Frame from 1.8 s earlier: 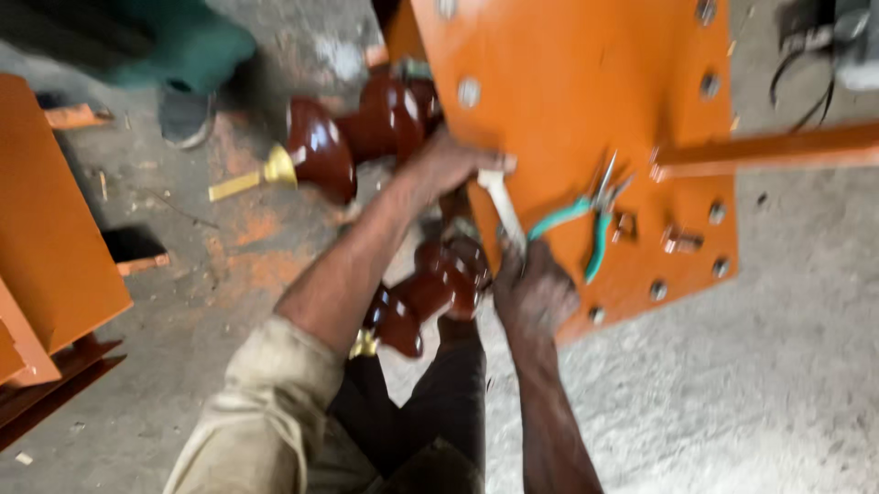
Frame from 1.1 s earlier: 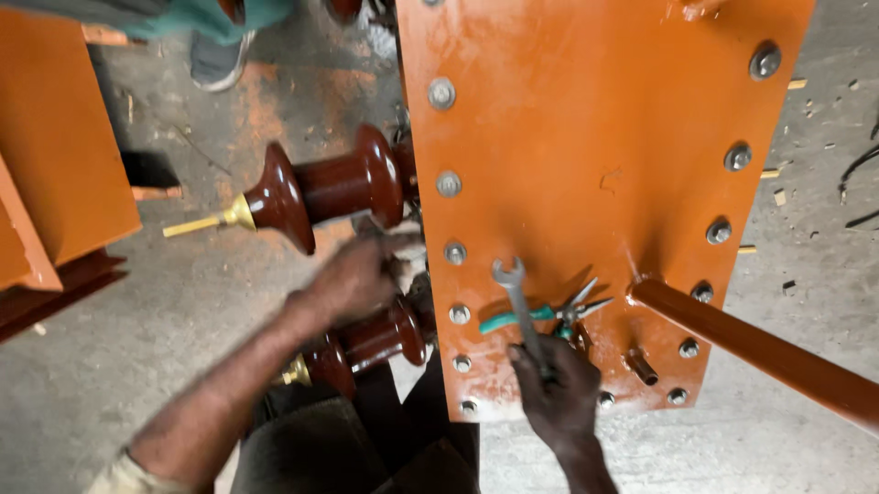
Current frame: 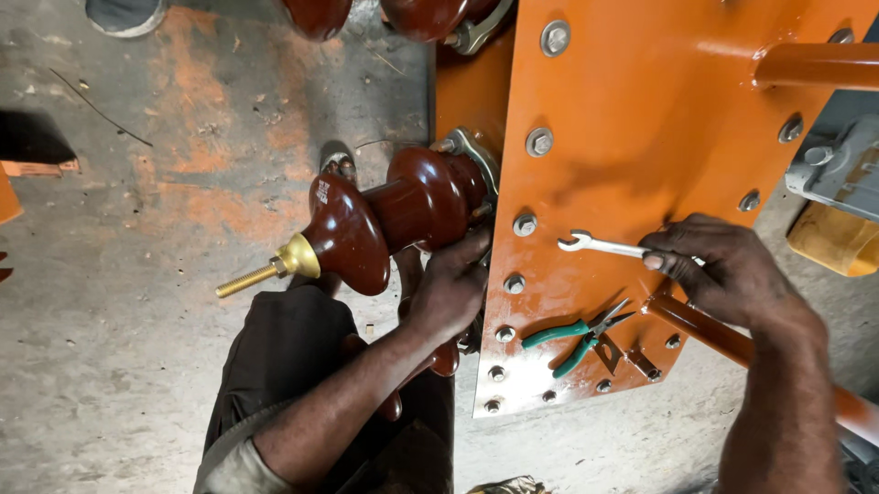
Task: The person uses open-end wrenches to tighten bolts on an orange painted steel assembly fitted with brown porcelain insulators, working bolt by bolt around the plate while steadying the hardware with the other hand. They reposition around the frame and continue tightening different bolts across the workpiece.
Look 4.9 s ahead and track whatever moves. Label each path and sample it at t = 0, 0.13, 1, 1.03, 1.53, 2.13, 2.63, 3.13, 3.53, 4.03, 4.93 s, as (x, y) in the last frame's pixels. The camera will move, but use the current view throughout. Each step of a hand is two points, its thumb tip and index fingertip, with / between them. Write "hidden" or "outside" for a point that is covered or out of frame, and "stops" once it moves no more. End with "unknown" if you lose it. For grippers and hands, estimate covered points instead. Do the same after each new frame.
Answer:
silver open-end wrench: (632, 251) (621, 236) (464, 254) (467, 263) (599, 219) (479, 283) (615, 242) (584, 204) (507, 255) (600, 216) (553, 217)
left hand: (482, 275)/(498, 229) (496, 282)/(512, 226) (444, 234)/(482, 235) (443, 232)/(483, 235) (461, 236)/(482, 232) (456, 227)/(518, 219) (494, 231)/(513, 215) (507, 221)/(515, 198) (499, 216)/(516, 199) (510, 220)/(529, 215) (544, 156)/(529, 156)
right hand: (648, 262)/(644, 244) (640, 250)/(646, 237) (480, 290)/(461, 289) (477, 293)/(457, 300) (613, 218)/(609, 209) (477, 296)/(467, 286) (626, 247)/(626, 241) (584, 207)/(602, 193) (495, 299)/(500, 293) (617, 217)/(632, 210) (548, 218)/(568, 225)

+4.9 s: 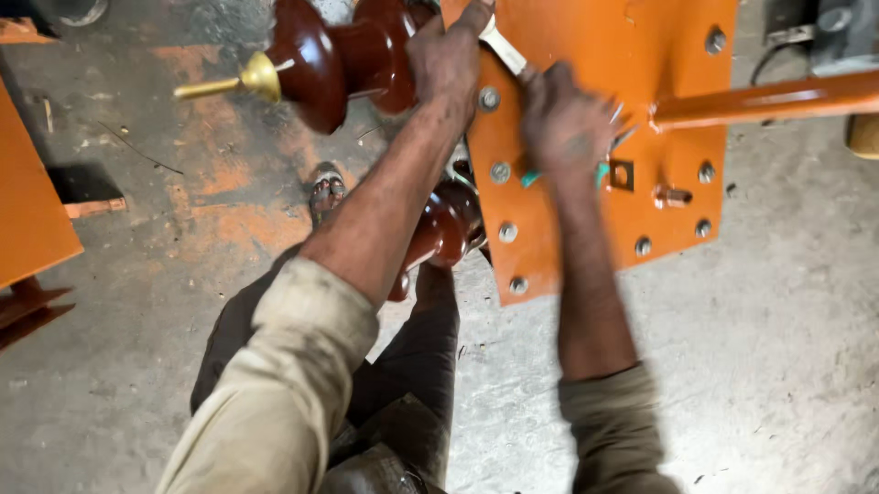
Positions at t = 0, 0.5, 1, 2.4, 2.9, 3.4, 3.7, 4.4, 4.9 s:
silver open-end wrench: (523, 69) (532, 147) (519, 6) (497, 107) (537, 102) outside (509, 71) (558, 21) (539, 2)
silver open-end wrench: hidden (463, 167) hidden (452, 161) (351, 126) (381, 52) (404, 60) (418, 72) (419, 67)
left hand: outside/(482, 16) (457, 42)/(483, 46) (447, 52)/(468, 72) (466, 83)/(467, 61) (385, 62)/(389, 66) (431, 22)/(446, 29) (449, 25)/(464, 30) (453, 41)/(472, 36) (452, 40)/(474, 34)
right hand: (517, 67)/(543, 77) (535, 141)/(552, 154) (538, 6)/outside (498, 124)/(519, 139) (550, 100)/(559, 108) outside (511, 71)/(506, 80) (564, 24)/(569, 20) outside

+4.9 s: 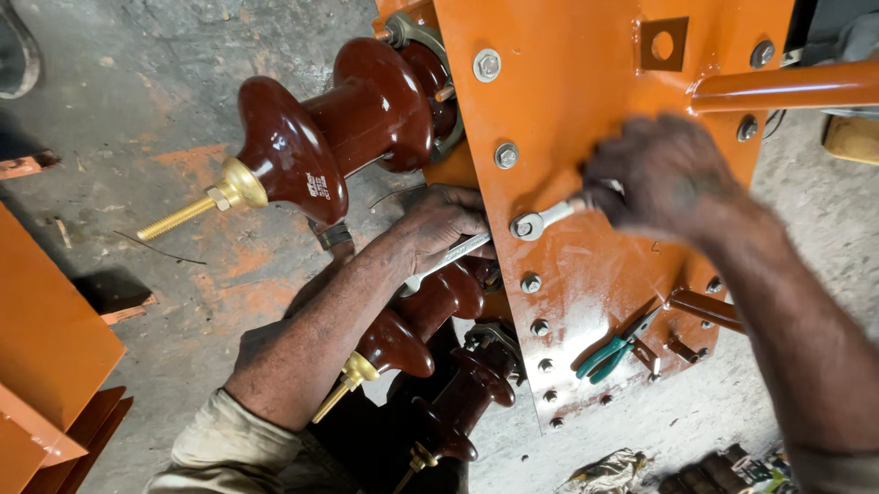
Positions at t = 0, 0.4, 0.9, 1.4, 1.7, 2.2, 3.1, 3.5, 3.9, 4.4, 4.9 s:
silver open-end wrench: (571, 207) (467, 278) (587, 248) (565, 202) (558, 183) (510, 265) (548, 176) (522, 210) (498, 241) (572, 260) (566, 200)
silver open-end wrench: (460, 251) (458, 255) (450, 251) hidden hidden hidden hidden hidden hidden (413, 218) (408, 211)
left hand: (490, 229)/(507, 216) (488, 234)/(494, 227) (486, 224)/(496, 215) (537, 207)/(526, 203) (526, 185)/(516, 182) (523, 178)/(514, 191) (521, 188)/(503, 175) (535, 168)/(518, 165) (515, 177)/(505, 160) (417, 220)/(437, 196) (436, 167)/(451, 151)
right hand: (587, 206)/(590, 197) (478, 291)/(460, 287) (595, 259)/(589, 250) (572, 204)/(590, 190) (560, 187)/(601, 169) (502, 287)/(515, 285) (563, 178)/(589, 154) unknown

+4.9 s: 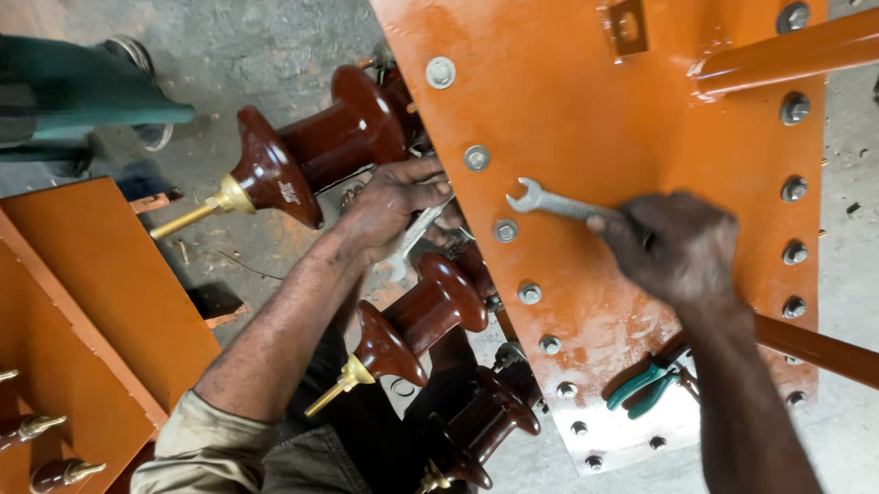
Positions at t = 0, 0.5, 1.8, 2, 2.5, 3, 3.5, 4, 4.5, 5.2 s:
silver open-end wrench: (584, 211) (568, 184) (511, 233) (595, 242) (581, 230) (540, 148) (482, 189) (397, 154) (491, 198) (394, 167)
silver open-end wrench: (422, 228) (449, 237) (459, 242) (405, 267) (337, 93) (363, 98) (372, 120) (390, 140) (374, 128) (368, 127)
left hand: (446, 185)/(464, 168) (468, 205)/(481, 183) (469, 199)/(483, 180) (426, 236)/(443, 209) (365, 69)/(390, 63) (405, 90)/(428, 81) (417, 113)/(448, 100) (423, 120)/(443, 110) (425, 108)/(449, 101) (406, 106)/(428, 98)
right hand: (593, 217)/(624, 226) (579, 188)/(606, 181) (522, 256)/(527, 264) (586, 251)/(589, 257) (579, 236)/(595, 254) (550, 154)/(578, 152) (485, 213)/(486, 213) (397, 155)/(378, 149) (496, 221)/(496, 207) (374, 176)/(356, 171)

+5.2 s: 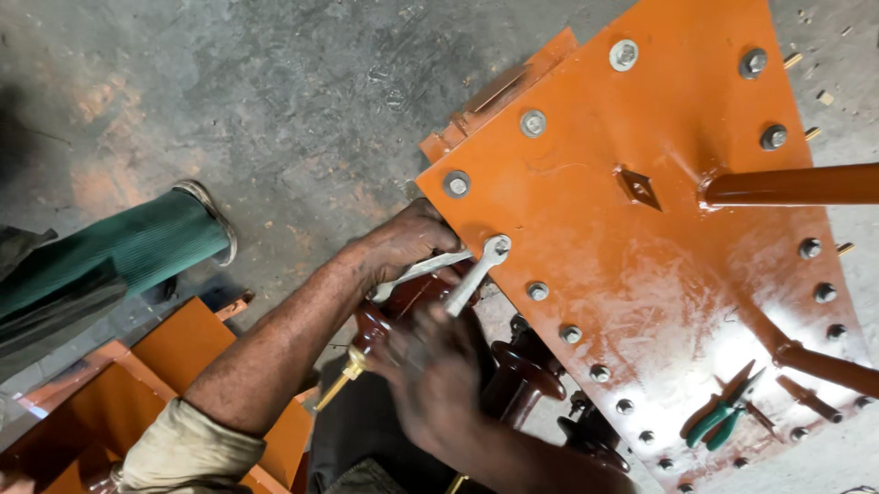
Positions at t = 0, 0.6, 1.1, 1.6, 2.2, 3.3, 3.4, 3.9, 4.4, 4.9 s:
silver open-end wrench: (460, 294) (556, 300) (565, 248) (516, 307) (485, 326) (513, 272) (500, 264) (549, 278) (530, 283) (498, 260)
silver open-end wrench: (431, 265) (431, 271) (421, 269) (435, 260) (423, 251) (460, 212) (461, 215) (423, 249) (426, 247) (451, 223)
left hand: (458, 244)/(473, 228) (465, 250)/(475, 226) (460, 252)/(476, 236) (468, 244)/(492, 231) (474, 236)/(486, 224) (511, 194)/(506, 190) (520, 194)/(528, 171) (482, 234)/(483, 224) (481, 228)/(478, 218) (512, 205)/(514, 206)
right hand: (446, 306)/(430, 303) (568, 321)/(564, 308) (581, 256)/(611, 228) (507, 354)/(496, 355) (513, 368)/(498, 347) (501, 301)/(520, 296) (463, 294)/(502, 295) (569, 290)/(585, 291) (535, 293)/(558, 304) (467, 286)/(477, 291)

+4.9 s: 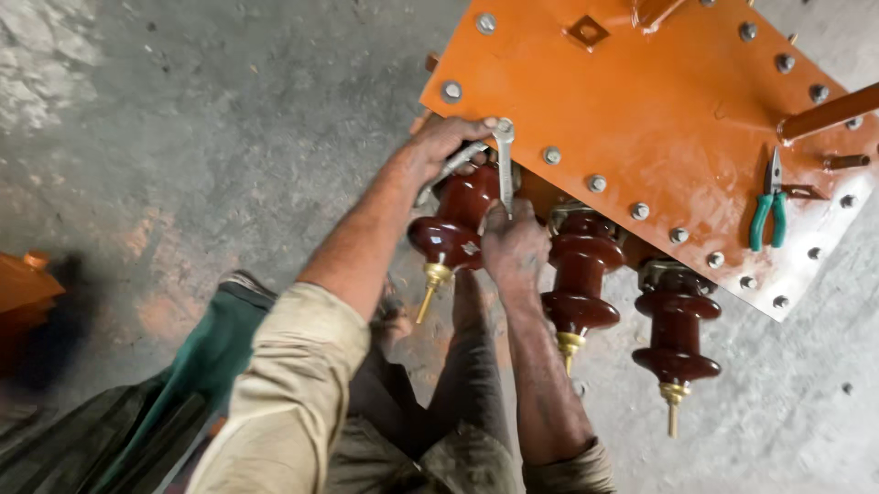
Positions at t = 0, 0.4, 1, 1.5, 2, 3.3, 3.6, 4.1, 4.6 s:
silver open-end wrench: (505, 178) (544, 174) (542, 166) (500, 227) (540, 151) (535, 142) (532, 138) (534, 175) (517, 187)
silver open-end wrench: (455, 163) (445, 189) (451, 178) (446, 181) (440, 197) (444, 196) (442, 188) (450, 182) (483, 168)
left hand: (494, 120)/(497, 126) (480, 148)/(479, 159) (491, 141)/(490, 146) (480, 141)/(482, 144) (472, 157)/(472, 175) (482, 166)/(472, 173) (473, 157)/(465, 165) (494, 141)/(490, 149) (521, 125)/(521, 142)
right hand: (491, 210)/(502, 215) (561, 187)/(594, 195) (540, 174)/(562, 189) (511, 246)/(516, 247) (566, 148)/(583, 143) (532, 152)/(553, 119) (519, 147)/(556, 125) (539, 176)/(569, 190) (505, 209)/(508, 228)

